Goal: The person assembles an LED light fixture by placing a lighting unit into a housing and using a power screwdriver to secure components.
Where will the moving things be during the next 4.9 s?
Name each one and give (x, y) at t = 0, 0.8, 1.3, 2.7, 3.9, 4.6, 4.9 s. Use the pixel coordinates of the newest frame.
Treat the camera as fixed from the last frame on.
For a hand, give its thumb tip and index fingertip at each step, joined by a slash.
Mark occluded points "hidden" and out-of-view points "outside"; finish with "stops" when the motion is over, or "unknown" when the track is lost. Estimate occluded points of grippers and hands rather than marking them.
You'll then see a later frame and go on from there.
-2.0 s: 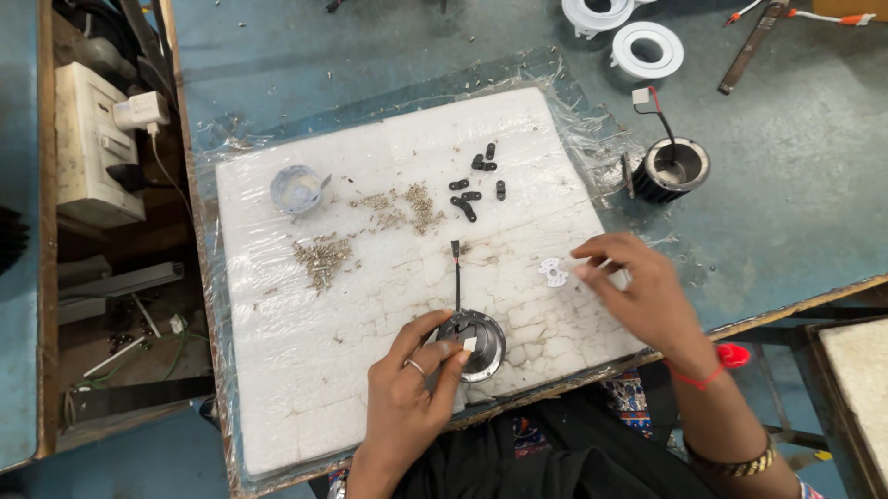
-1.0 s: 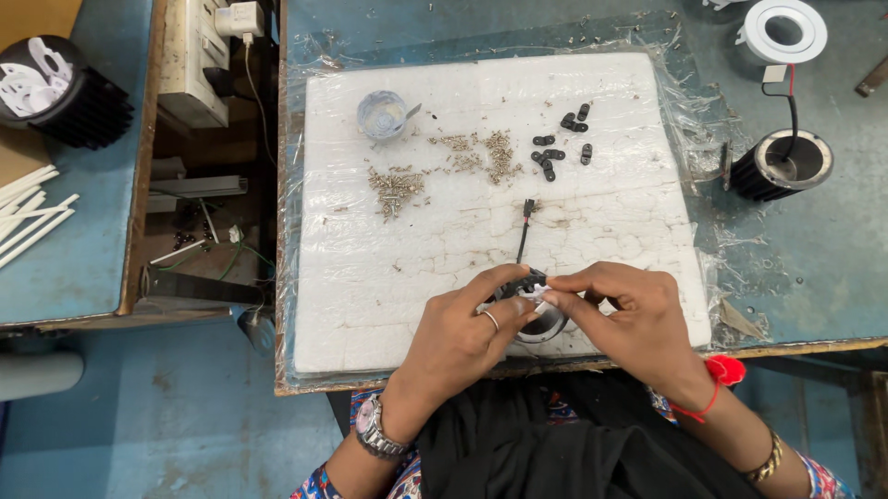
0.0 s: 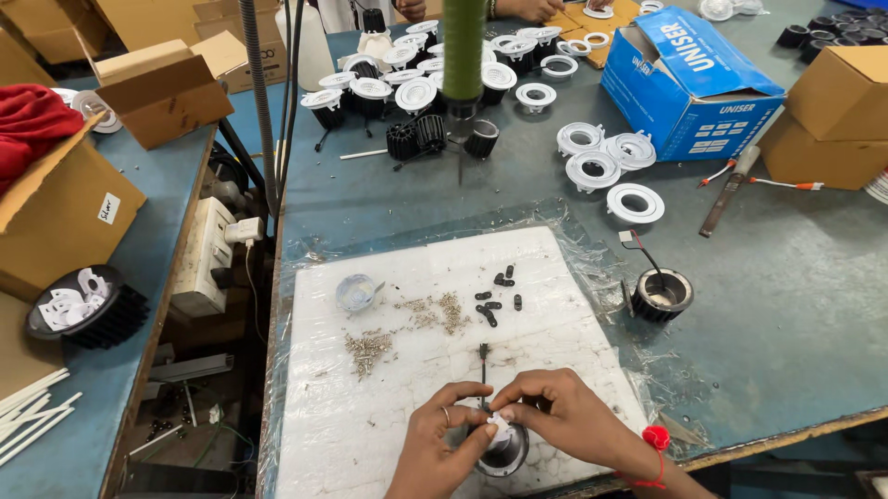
white plastic LED holder: (498, 427) (508, 413) (506, 414) (490, 407) (501, 406) stops
left hand: (490, 431)/(491, 427) (499, 423)/(501, 423) (502, 425)/(495, 428) (481, 413)/(482, 421) (492, 412)/(491, 422) stops
right hand: (506, 413)/(498, 409) (519, 419)/(507, 400) (515, 413)/(502, 400) (501, 361)/(486, 358) (372, 274)/(355, 280) (371, 274)/(356, 277) (382, 282)/(364, 284)

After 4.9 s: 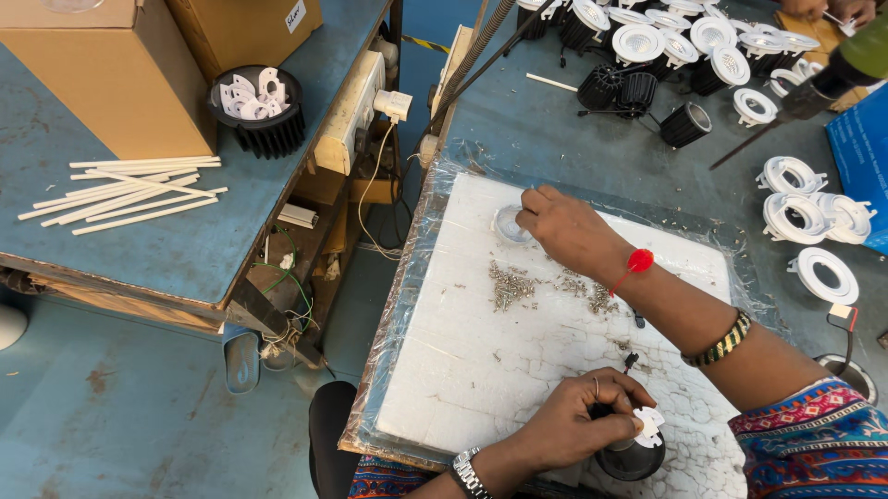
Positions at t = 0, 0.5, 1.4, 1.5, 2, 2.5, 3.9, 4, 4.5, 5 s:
white plastic LED holder: (648, 427) (648, 429) (648, 430) (649, 431) (651, 432) (652, 434) (652, 434) (652, 432) (627, 404) (634, 401)
thin paste applicator stick: hidden hidden hidden hidden (530, 225) (525, 219) (527, 232) (524, 232) (562, 227) (690, 411)
left hand: (635, 428)/(627, 435) (637, 428)/(626, 436) (636, 432)/(628, 439) (637, 433)/(628, 440) (639, 434)/(630, 439) (639, 434)/(629, 438) (635, 434)/(629, 434) (636, 432)/(637, 438) (612, 403)/(611, 410) (620, 400)/(622, 415)
right hand: (547, 230)/(526, 223) (533, 228)/(519, 223) (542, 228)/(521, 224) (541, 222)/(526, 220) (547, 222)/(542, 223) (537, 214)/(533, 214) (543, 232)/(540, 228) (539, 232)/(536, 224) (577, 234)/(570, 228) (717, 428)/(724, 411)

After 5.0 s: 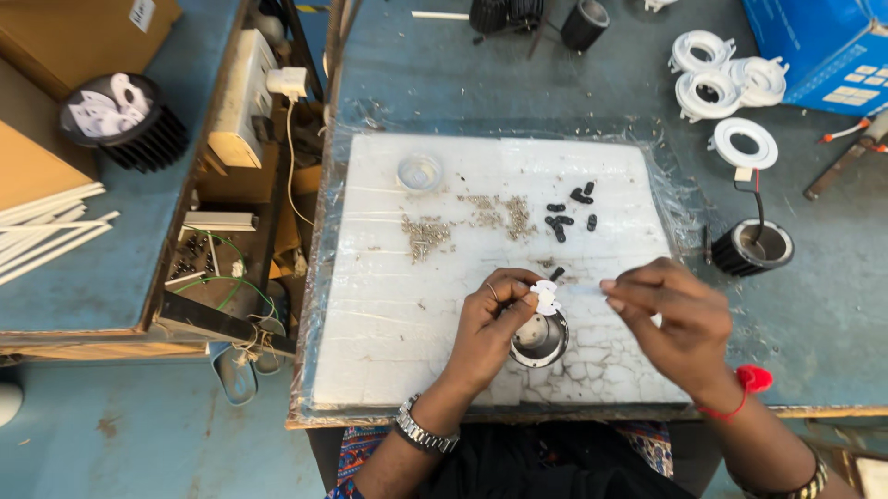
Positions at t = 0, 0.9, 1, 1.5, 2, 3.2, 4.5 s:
white plastic LED holder: (545, 297) (549, 299) (548, 299) (548, 298) (552, 297) (535, 304) (537, 316)
thin paste applicator stick: (591, 290) (563, 310) (562, 310) (564, 306) (580, 296) (653, 234) (677, 344)
right hand: (612, 296)/(611, 280) (581, 321)/(574, 306) (584, 321)/(574, 306) (586, 320)/(579, 305) (603, 293)/(594, 283) (685, 240)/(672, 232) (686, 352)/(689, 327)

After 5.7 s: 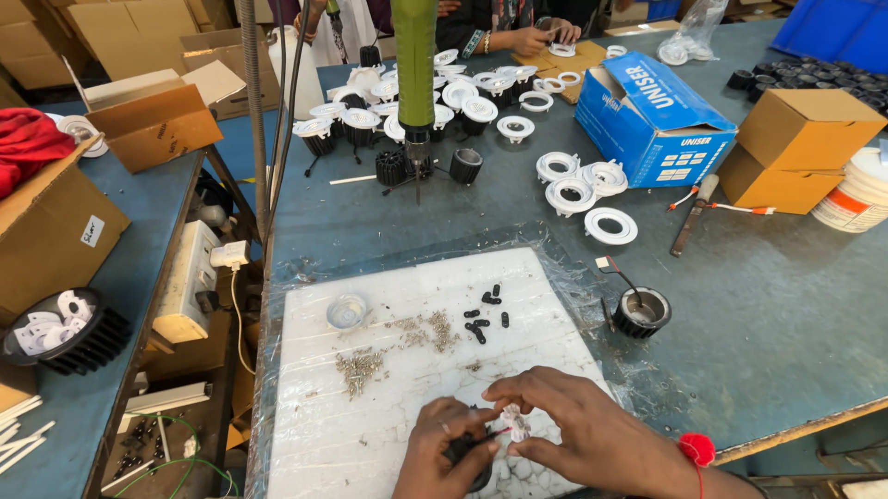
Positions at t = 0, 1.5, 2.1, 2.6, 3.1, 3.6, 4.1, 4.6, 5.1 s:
black finned light housing with cable: (469, 463) (477, 471) (449, 391) (499, 359) (476, 378) (504, 492) (501, 492) (494, 495) (499, 470)
white plastic LED holder: (513, 423) (513, 414) hidden hidden (595, 407) (543, 439) (543, 439) (544, 439) (529, 412)
left hand: (495, 447)/(487, 423) (495, 415)/(499, 419) (539, 430)/(535, 429) (572, 426)/(547, 416) (581, 428)/(573, 419) (534, 428)/(538, 431) (523, 429)/(523, 437) (533, 450)/(537, 442) (518, 423)/(519, 423)
right hand: (515, 453)/(493, 395) (509, 446)/(508, 380) (583, 445)/(588, 364) unknown

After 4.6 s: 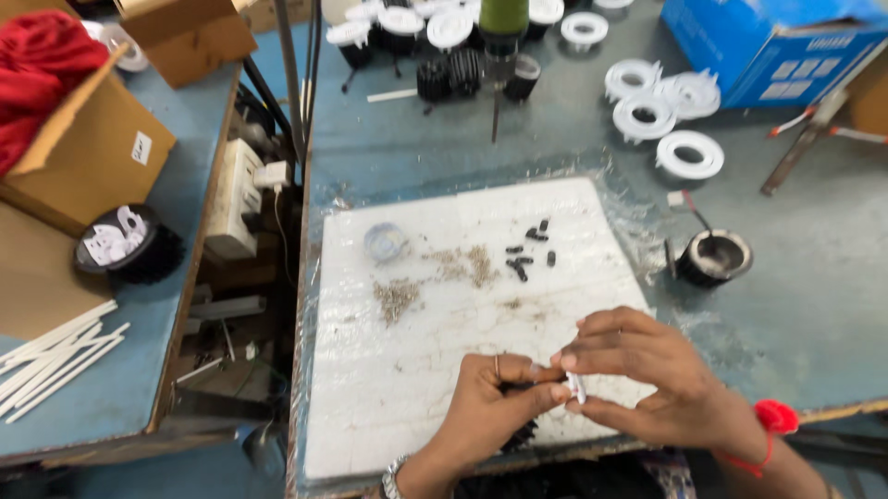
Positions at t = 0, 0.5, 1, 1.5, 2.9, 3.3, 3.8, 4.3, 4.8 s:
black finned light housing with cable: (516, 432) (525, 406) (537, 402) (575, 369) (553, 367) (568, 362) (545, 375) (496, 370) (530, 373)
white plastic LED holder: (574, 384) (561, 355) (601, 348) (614, 351) (553, 376) (580, 345) (574, 361) (521, 353) (525, 365)
left hand: (562, 393)/(568, 385) (548, 365)/(549, 365) (586, 348)/(582, 351) (589, 359)/(598, 339) (575, 356)/(566, 355) (564, 353)/(564, 342) (560, 370)/(558, 353) (511, 358)/(503, 352) (518, 376)/(512, 370)
right hand: (577, 399)/(569, 358) (563, 413)/(571, 313) (501, 403)/(514, 345) (551, 406)/(592, 289) (556, 412)/(576, 299) (555, 405)/(598, 295) (537, 425)/(575, 295) (487, 411)/(512, 310) (514, 412)/(542, 317)

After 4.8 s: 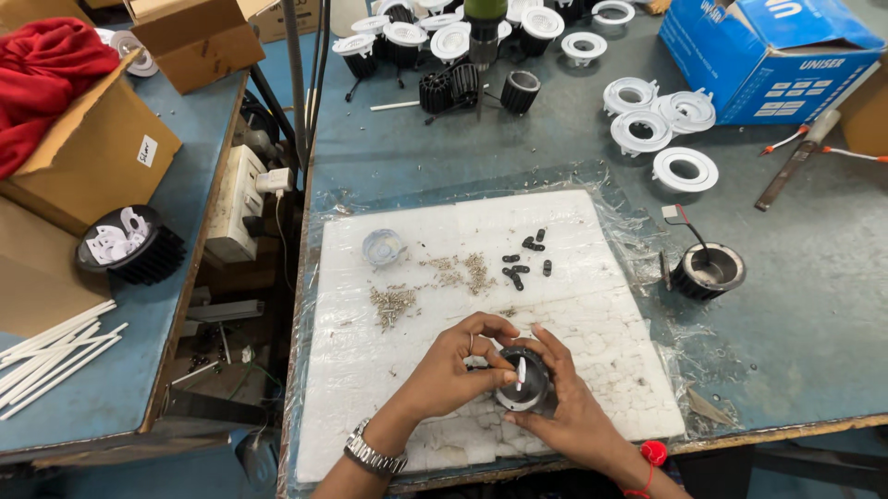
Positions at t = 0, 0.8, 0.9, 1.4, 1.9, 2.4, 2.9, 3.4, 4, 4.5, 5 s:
right hand: (508, 419)/(537, 326) (535, 416)/(528, 342) (527, 419)/(521, 352) (532, 393)/(522, 373) (534, 385)/(526, 375) (528, 392)/(526, 383) (533, 423)/(575, 342) (533, 414)/(582, 334) (527, 414)/(564, 335) (519, 417)/(533, 378) (524, 413)/(529, 372)

